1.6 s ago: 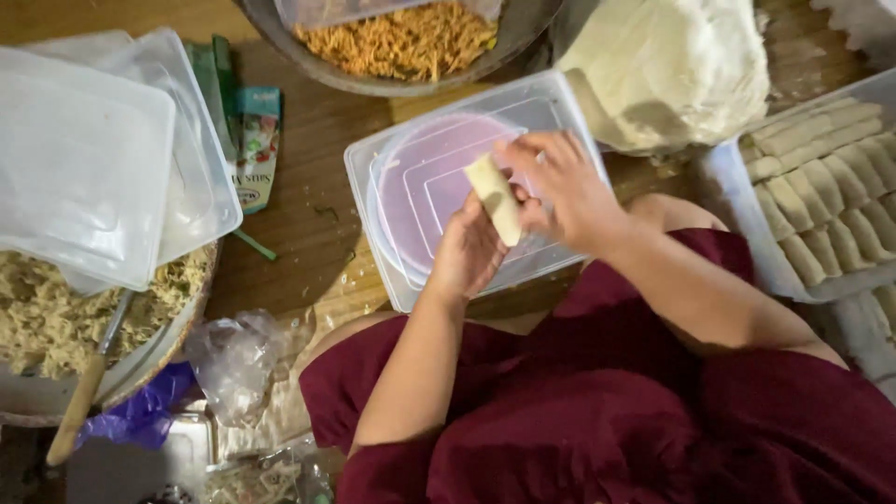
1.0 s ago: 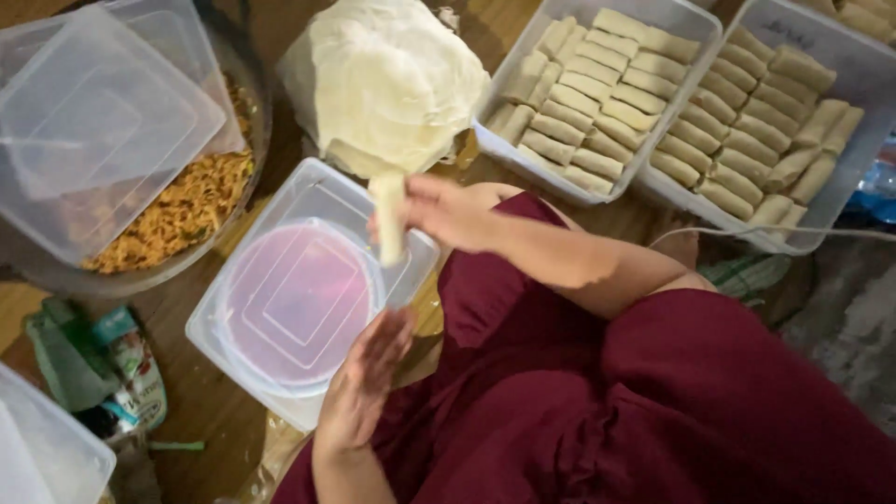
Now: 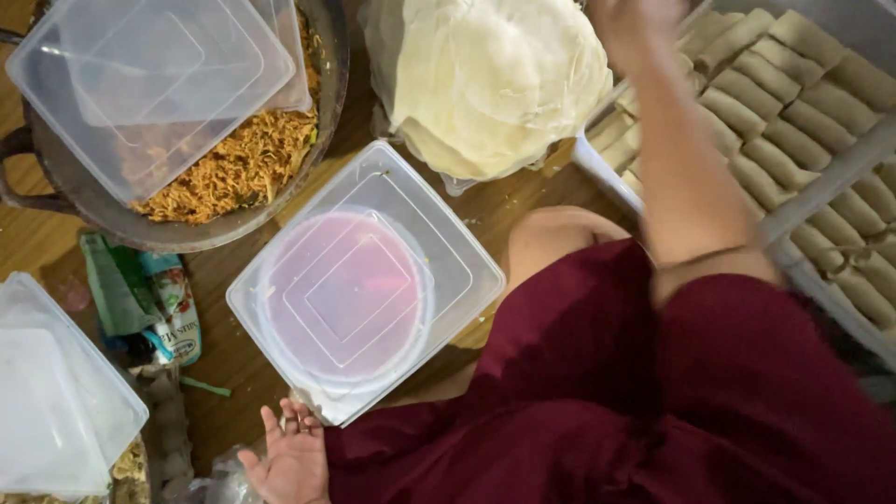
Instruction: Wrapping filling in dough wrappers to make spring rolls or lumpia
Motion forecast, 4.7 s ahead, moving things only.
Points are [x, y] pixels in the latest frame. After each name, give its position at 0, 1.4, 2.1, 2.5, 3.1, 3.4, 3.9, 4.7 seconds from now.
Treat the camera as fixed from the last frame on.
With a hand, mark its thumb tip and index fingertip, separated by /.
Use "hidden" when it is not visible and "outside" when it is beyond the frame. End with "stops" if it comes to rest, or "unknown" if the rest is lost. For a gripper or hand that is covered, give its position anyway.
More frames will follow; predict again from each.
pale spring roll wrapper: hidden [508, 77] [393, 115] [322, 397] outside [321, 489] [282, 362] [213, 358]
left hand: [236, 457]/[266, 412] [237, 475]/[264, 433] [230, 476]/[257, 436] [302, 451]/[255, 445] outside outside/[282, 500] [325, 434]/[312, 418] [180, 360]/[168, 352]
right hand: outside [501, 69]/[512, 45] [387, 118]/[376, 93] [318, 366]/[304, 356] [392, 473]/[392, 456] [343, 437]/[341, 424] [357, 377]/[353, 369] [147, 226]/[129, 213]

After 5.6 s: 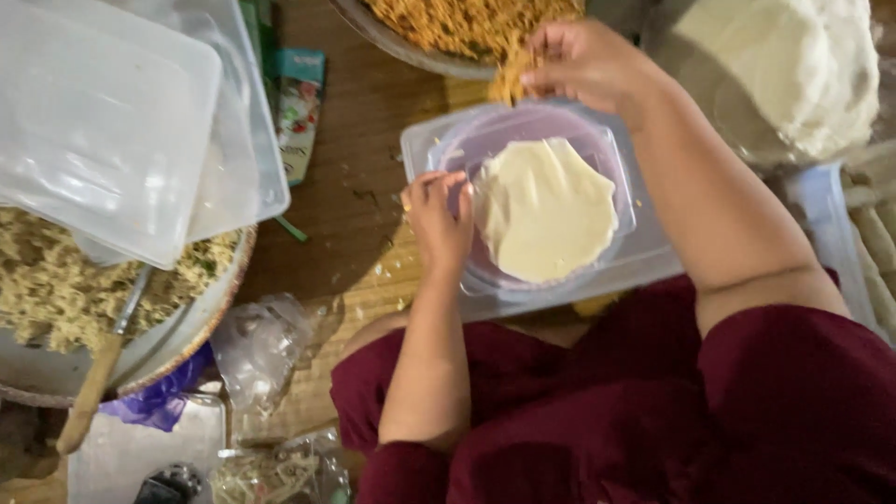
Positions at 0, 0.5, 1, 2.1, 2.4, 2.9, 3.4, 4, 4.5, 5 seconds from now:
pale spring roll wrapper: [546, 210] [546, 210] [546, 210] [546, 210] [540, 201] [533, 200] [539, 198] [554, 195] [539, 197] [537, 177]
pinch of orange shredded filling: [515, 73] [541, 209] [538, 216] [541, 220] [541, 217] hidden hidden hidden hidden hidden
left hand: [466, 195]/[464, 180] [531, 231]/[527, 195] [519, 217]/[510, 195] [527, 272]/[520, 254] [523, 260]/[516, 247] [504, 236]/[501, 222] [495, 256]/[489, 250] [544, 258]/[542, 230] [534, 253]/[532, 221] [522, 207]/[513, 197]
right hand: [533, 83]/[526, 61] [556, 215]/[556, 201] [558, 86]/[576, 72] [570, 221]/[569, 213] [571, 250]/[575, 239] [556, 206]/[558, 206] [531, 246]/[525, 234] [602, 214]/[602, 208] [555, 239]/[554, 219] [553, 199]/[551, 193]

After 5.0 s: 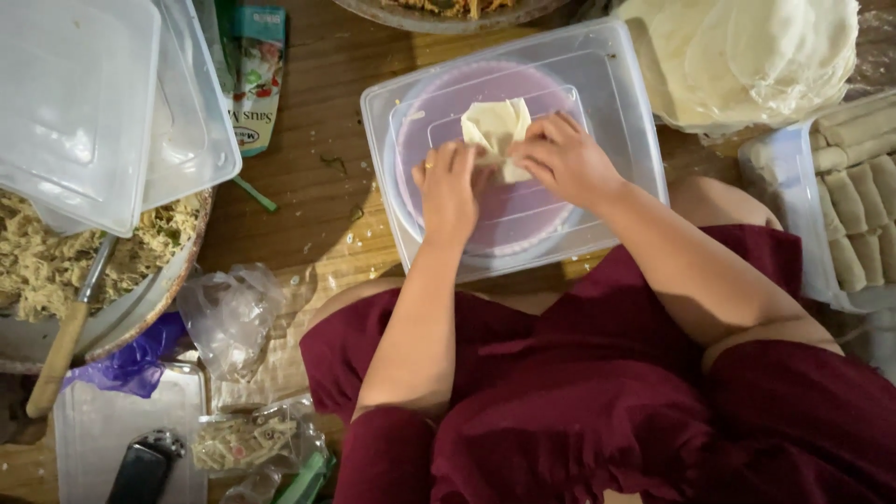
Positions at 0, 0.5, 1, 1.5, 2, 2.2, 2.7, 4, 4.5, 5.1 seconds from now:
pale spring roll wrapper: [497, 137] [505, 120] [505, 125] [514, 119] [534, 163] [565, 178] outside hidden hidden hidden
left hand: [490, 174]/[481, 164] [494, 144]/[496, 128] [501, 160]/[489, 139] [491, 143]/[493, 115] [491, 180]/[530, 143] [489, 174]/[552, 160] [527, 227]/[541, 202] [371, 243]/[422, 215] [371, 252]/[413, 225] [380, 244]/[420, 219]
right hand: [520, 165]/[518, 159] [531, 131]/[521, 129] [534, 140]/[530, 123] [531, 124]/[522, 103] [528, 221]/[529, 123] [571, 233]/[575, 156] [887, 98]/outside outside [886, 44]/[877, 43] [881, 23]/[894, 19]

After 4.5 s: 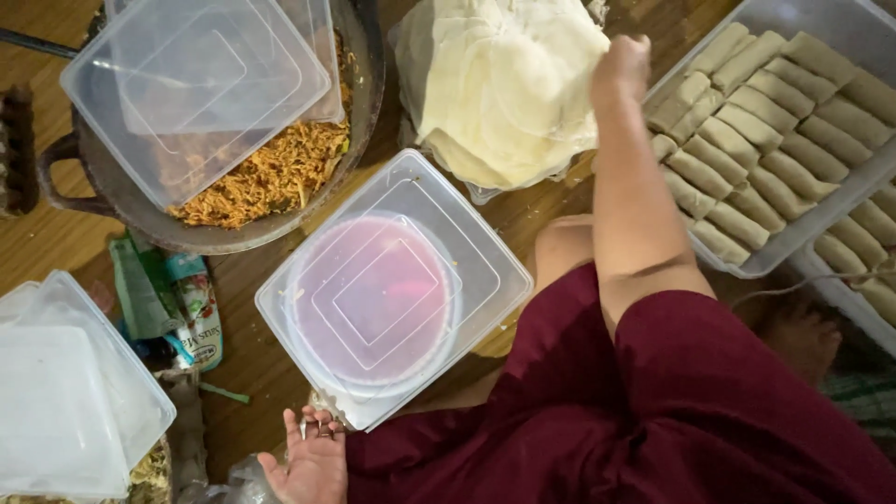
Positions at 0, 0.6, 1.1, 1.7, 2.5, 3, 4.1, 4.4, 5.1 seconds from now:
pale spring roll wrapper: [560, 87] [562, 86] [514, 88] [416, 320] [411, 454] [364, 361] [293, 336] stops
pinch of orange shredded filling: hidden hidden hidden hidden hidden hidden [171, 221] [201, 212] [339, 327]
left hand: [260, 455]/[290, 413] [264, 446]/[293, 405] [266, 450]/[295, 409] [325, 467]/[295, 447] [357, 479]/[352, 480] [373, 433]/[370, 431] [235, 338]/[225, 329] [246, 340]/[239, 331] [332, 346]/[318, 332]
right hand: [613, 58]/[609, 59] [586, 56]/[595, 48] [531, 78]/[538, 68] [421, 312]/[424, 311] [399, 441]/[409, 432] [410, 380]/[412, 375] [188, 224]/[167, 223] [184, 215]/[173, 208] [346, 333]/[340, 321]

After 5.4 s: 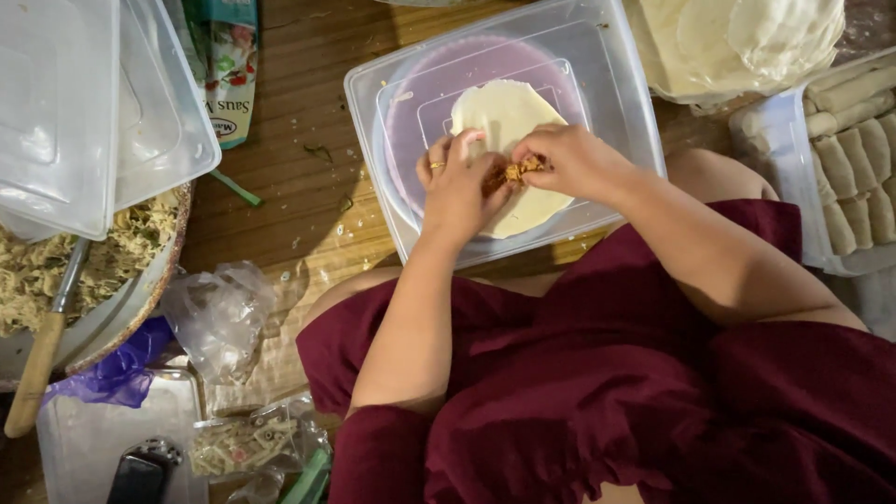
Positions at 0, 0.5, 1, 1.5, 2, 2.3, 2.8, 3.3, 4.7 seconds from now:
pale spring roll wrapper: [511, 151] [511, 151] [511, 151] [511, 151] [511, 151] [497, 147] [501, 141] [506, 140] [493, 127]
pinch of orange shredded filling: [515, 169] [509, 177] [499, 179] [503, 176] [498, 179] [500, 169] hidden hidden hidden
left hand: [509, 191]/[500, 162] [504, 184]/[490, 179] [492, 201]/[481, 173] [480, 205]/[477, 176] [482, 219]/[474, 193] [485, 224]/[477, 217] [474, 175]/[468, 169] [470, 219]/[457, 200] [498, 198]/[495, 169]
right hand: [527, 181]/[525, 166] [545, 77]/[544, 70] [509, 160]/[507, 141] [519, 161]/[515, 154] [523, 178]/[515, 171] [539, 199]/[545, 194] [532, 171]/[527, 162] [501, 197]/[491, 183] [513, 187]/[516, 160]

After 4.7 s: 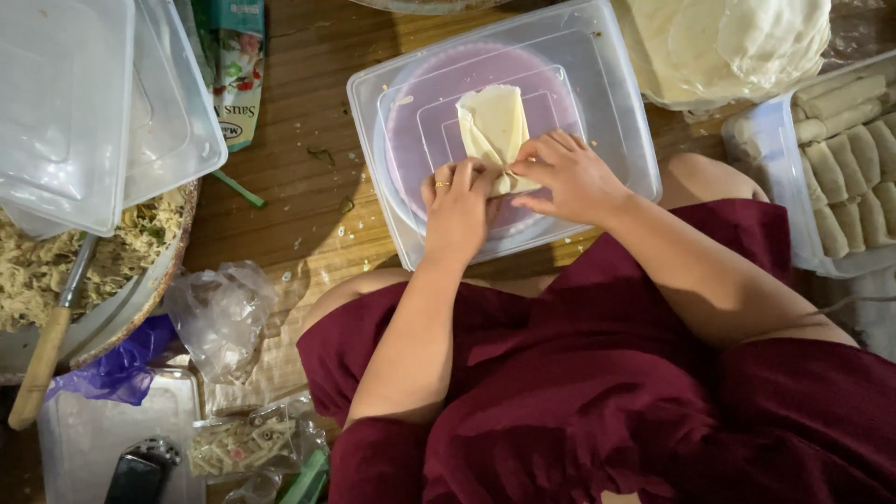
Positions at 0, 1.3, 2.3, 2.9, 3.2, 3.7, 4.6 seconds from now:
pale spring roll wrapper: [496, 136] [498, 133] [505, 114] [512, 98] [523, 109] [625, 111] [828, 127]
left hand: [500, 205]/[497, 177] [502, 209]/[498, 178] [490, 154]/[490, 132] [480, 119]/[482, 94] [496, 153]/[513, 110] [570, 159]/[603, 109] [382, 228]/[376, 216]
right hand: [515, 195]/[518, 169] [518, 198]/[518, 171] [532, 139]/[518, 120] [540, 106]/[527, 79] [529, 107]/[524, 74] [609, 168]/[630, 92] [824, 145]/[808, 119]

